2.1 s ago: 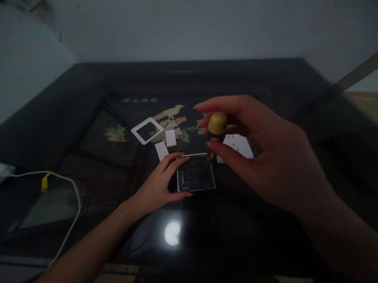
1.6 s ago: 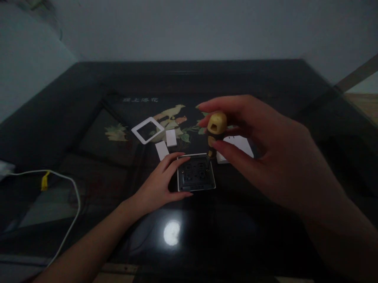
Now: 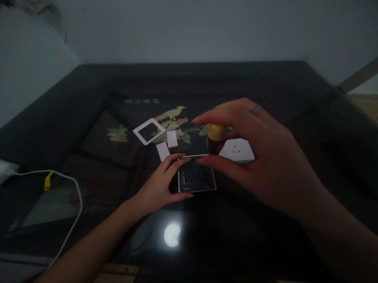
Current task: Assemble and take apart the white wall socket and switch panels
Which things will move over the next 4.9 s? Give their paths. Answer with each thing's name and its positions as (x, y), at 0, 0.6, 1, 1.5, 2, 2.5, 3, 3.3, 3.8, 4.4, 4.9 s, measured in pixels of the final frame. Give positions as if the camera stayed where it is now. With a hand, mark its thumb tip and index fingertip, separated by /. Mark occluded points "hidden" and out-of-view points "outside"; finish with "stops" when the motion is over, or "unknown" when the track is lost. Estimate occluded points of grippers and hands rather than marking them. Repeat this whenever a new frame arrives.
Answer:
yellow and black screwdriver: (214, 143) (216, 143) (221, 140) (231, 129) (179, 171) (162, 176) (146, 133) (155, 147) (164, 144) (166, 147) (168, 149)
left hand: (191, 193)/(191, 159) (191, 194)/(191, 159) (192, 194)/(192, 159) (192, 194)/(192, 160) (171, 182)/(177, 163) (160, 174)/(162, 162) (147, 121)/(129, 84) (165, 141)/(153, 116) (171, 141)/(163, 117) (173, 148)/(166, 120) (174, 150)/(168, 122)
right hand: (208, 151)/(194, 122) (206, 151)/(195, 130) (216, 150)/(196, 122) (223, 139)/(221, 90) (177, 186)/(185, 160) (182, 169)/(191, 167) (207, 185)/(203, 169) (193, 201)/(192, 167) (195, 194)/(192, 166) stops

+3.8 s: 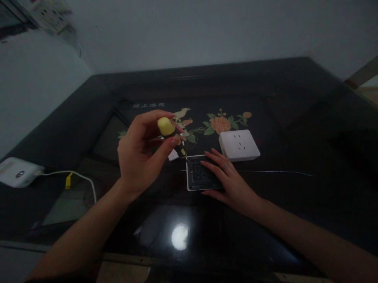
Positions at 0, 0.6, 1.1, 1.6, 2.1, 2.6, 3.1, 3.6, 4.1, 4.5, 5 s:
yellow and black screwdriver: (175, 140) (177, 142) (179, 145) (187, 150) (189, 140) (187, 143) (186, 145) (187, 142) (186, 144) (184, 142) (181, 144)
left hand: (181, 137)/(174, 116) (183, 144)/(177, 118) (184, 145)/(179, 120) (182, 151)/(202, 131) (190, 143)/(205, 112) (187, 146)/(208, 111) (188, 148)/(203, 118) (187, 146)/(200, 115) (186, 148)/(200, 117) (187, 150)/(197, 110) (185, 151)/(200, 107)

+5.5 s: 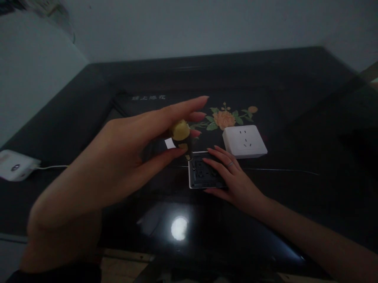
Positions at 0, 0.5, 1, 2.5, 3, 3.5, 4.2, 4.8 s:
left hand: (190, 152)/(205, 101) (192, 153)/(209, 110) (190, 143)/(207, 95) (190, 140)/(212, 92) (191, 144)/(215, 96) (191, 147)/(213, 111) (202, 144)/(206, 117) (195, 145)/(212, 103)

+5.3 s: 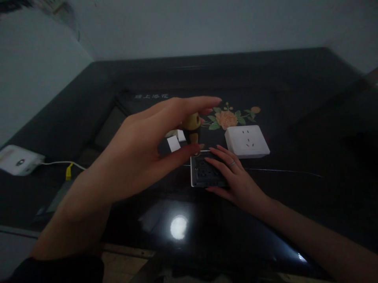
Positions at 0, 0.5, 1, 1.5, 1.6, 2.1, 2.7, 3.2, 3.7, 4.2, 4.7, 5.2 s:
yellow and black screwdriver: (193, 136) (191, 138) (192, 140) (189, 137) (181, 128) (149, 126) (153, 154) (148, 151) stops
dark grey switch mechanism plate: (208, 170) (208, 170) (208, 170) (208, 170) (208, 170) (211, 166) (224, 164) (229, 177) (222, 177) (219, 176) stops
small metal screw: hidden hidden hidden hidden hidden hidden hidden (212, 175) (204, 176) (201, 176) (202, 177) (166, 148)
left hand: (204, 145)/(219, 109) (203, 149)/(216, 107) (209, 154)/(219, 119) (205, 152)/(216, 109) (197, 148)/(208, 95) (155, 118)/(149, 96) (153, 138)/(149, 133) (190, 158)/(197, 164) (210, 183)/(216, 172) (205, 185)/(197, 161) (201, 177)/(200, 175) (196, 180)/(200, 181)
right hand: (207, 185)/(206, 161) (208, 186)/(204, 160) (207, 189)/(204, 160) (207, 186)/(205, 162) (208, 185)/(206, 163) (221, 172)/(209, 160) (235, 173)/(222, 158) (239, 197)/(229, 174) (231, 197)/(218, 187) (225, 199)/(213, 189) (227, 195)/(210, 187) (229, 203)/(212, 198)

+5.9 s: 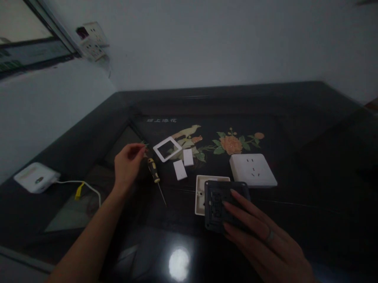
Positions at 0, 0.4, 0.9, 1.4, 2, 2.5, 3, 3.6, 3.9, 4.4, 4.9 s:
dark grey switch mechanism plate: (227, 206) (234, 204) (240, 203) (222, 231) (207, 222) (207, 218) (208, 221) (208, 222) (208, 225) (210, 226) (207, 227)
small metal screw: hidden hidden hidden hidden (225, 230) hidden hidden hidden (225, 232) (226, 236) (224, 239)
left hand: (145, 149)/(145, 147) (150, 153)/(152, 154) (150, 153)/(154, 154) (208, 247)/(219, 208) (213, 229)/(216, 216) (209, 228)/(214, 205) (213, 238)/(213, 203) (212, 241)/(213, 213) (214, 238)/(216, 216) (218, 242)/(219, 218) (220, 246)/(217, 212)
right hand: (238, 236)/(224, 228) (247, 231)/(230, 224) (250, 229)/(237, 223) unknown

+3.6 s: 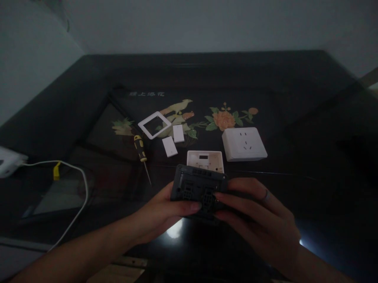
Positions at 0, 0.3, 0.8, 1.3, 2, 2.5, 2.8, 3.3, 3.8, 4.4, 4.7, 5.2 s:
dark grey switch mechanism plate: (198, 193) (199, 196) (201, 197) (197, 197) (199, 234) (199, 212) (199, 211) (200, 221) (197, 209) (201, 231) (189, 213) (200, 228)
left hand: (202, 210)/(203, 185) (204, 207)/(207, 187) (208, 210)/(210, 189) (210, 214)/(208, 183) (208, 227)/(221, 210) (207, 219)/(215, 194) (208, 218)/(215, 193) (205, 223)/(216, 199) (204, 212)/(210, 189) (202, 217)/(214, 204) (195, 216)/(202, 187) (205, 241)/(217, 214)
right hand: (221, 207)/(215, 199) (223, 206)/(215, 198) (224, 210)/(217, 202) (213, 205)/(228, 194) (223, 213)/(213, 205) (217, 214)/(216, 199) (215, 217)/(217, 200) (216, 220)/(217, 205) (213, 224)/(216, 201) (213, 218)/(212, 192) (217, 200)/(212, 180) (159, 146)/(155, 142)

